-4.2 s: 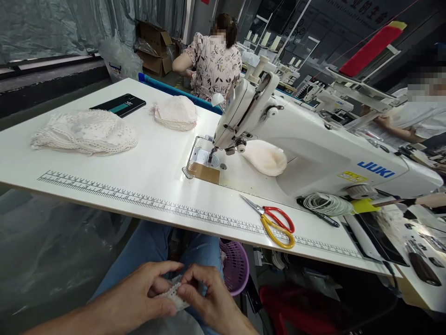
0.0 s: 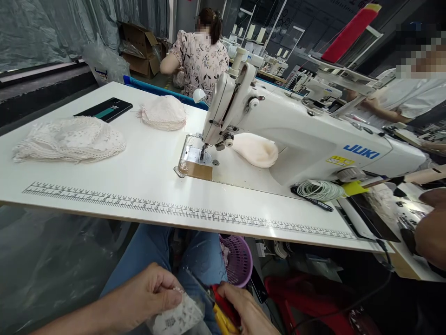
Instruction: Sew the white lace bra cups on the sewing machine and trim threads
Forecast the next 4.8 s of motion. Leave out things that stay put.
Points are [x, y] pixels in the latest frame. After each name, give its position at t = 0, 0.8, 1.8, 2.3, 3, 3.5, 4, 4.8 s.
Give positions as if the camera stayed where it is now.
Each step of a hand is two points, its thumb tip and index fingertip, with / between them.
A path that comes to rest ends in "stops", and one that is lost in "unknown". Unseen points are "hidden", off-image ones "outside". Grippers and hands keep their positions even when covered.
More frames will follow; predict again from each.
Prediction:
red and yellow scissors: hidden [205, 291] [214, 311] [278, 207] [294, 204] stops
white lace bra cup: [177, 316] [177, 311] [177, 319] [189, 305] [207, 285] [180, 218] [164, 178] [176, 175]
white lace bra cup: hidden hidden hidden hidden hidden [278, 295] [229, 202] [226, 190]
left hand: [191, 293]/[181, 315] [187, 300]/[178, 311] [191, 294]/[173, 310] unknown

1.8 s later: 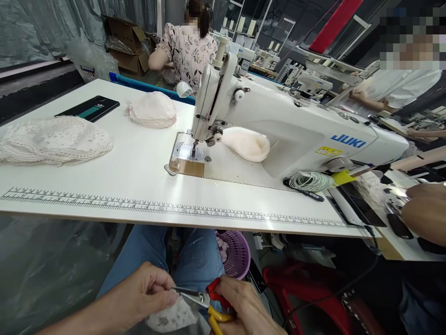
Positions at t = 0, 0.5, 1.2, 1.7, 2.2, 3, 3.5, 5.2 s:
red and yellow scissors: [211, 303] [273, 200] [289, 196] stops
white lace bra cup: [171, 315] [182, 296] [197, 270] [172, 212] [155, 176] [168, 171] stops
white lace bra cup: hidden hidden hidden [269, 285] [223, 197] [220, 185] [246, 205] hidden
right hand: [216, 323]/[211, 301] [287, 206]/[283, 202] [203, 278]/[199, 283] [364, 281]/[295, 261] [218, 179]/[215, 184] [234, 172]/[232, 169] [265, 178]/[265, 181] [246, 138]/[248, 134]

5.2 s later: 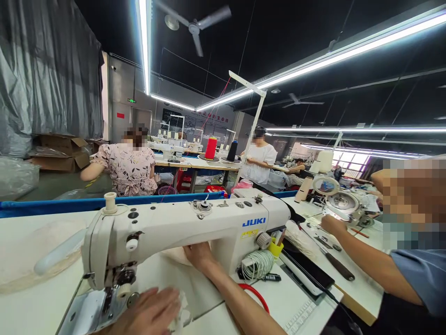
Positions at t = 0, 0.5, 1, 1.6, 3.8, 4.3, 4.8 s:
sheer mesh lining piece: hidden [212, 321] hidden hidden [164, 303] [177, 298] [177, 298]
right hand: [178, 241]/[180, 233] [226, 277]/[223, 291] unknown

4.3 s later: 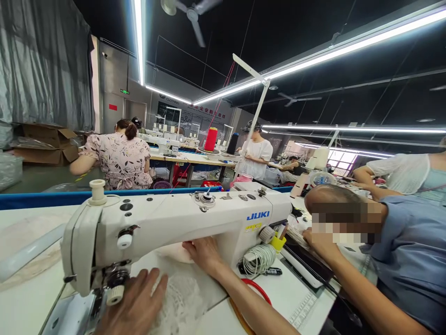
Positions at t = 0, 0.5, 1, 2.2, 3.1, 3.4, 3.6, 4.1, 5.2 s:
right hand: [182, 244]/[183, 239] [209, 301]/[215, 319] unknown

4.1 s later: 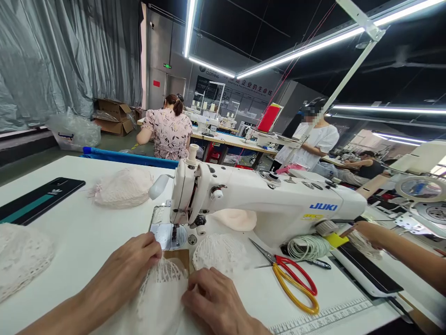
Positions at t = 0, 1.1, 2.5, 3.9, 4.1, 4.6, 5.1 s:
white lace bra cup: [163, 295] [158, 291] outside [169, 266] [175, 257] stops
sheer mesh lining piece: [163, 300] [154, 298] outside [171, 258] [177, 251] stops
left hand: [155, 250]/[155, 266] [138, 265]/[147, 267] outside [172, 236]/[170, 249] [182, 278]/[173, 270] [162, 260]/[168, 271] [163, 261]/[175, 268]
right hand: [191, 295]/[186, 301] [174, 287]/[174, 279] outside [180, 265]/[182, 245] [182, 271]/[182, 269] [184, 262]/[179, 272] [183, 262]/[183, 273]

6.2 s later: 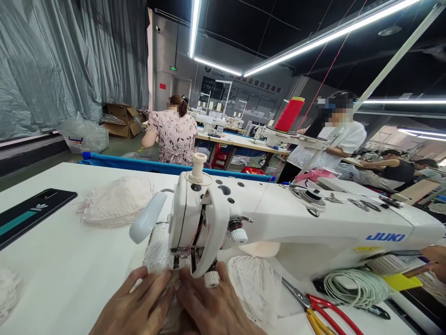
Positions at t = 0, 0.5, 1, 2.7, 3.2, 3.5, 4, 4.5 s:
white lace bra cup: [171, 288] [168, 265] [170, 265] outside outside hidden hidden hidden
sheer mesh lining piece: [171, 288] [168, 265] [170, 265] outside outside hidden hidden hidden
left hand: [164, 295]/[179, 288] [174, 292]/[184, 276] [166, 296]/[177, 286] outside outside unknown
right hand: outside/[178, 286] [168, 323]/[182, 262] outside/[185, 292] outside outside unknown

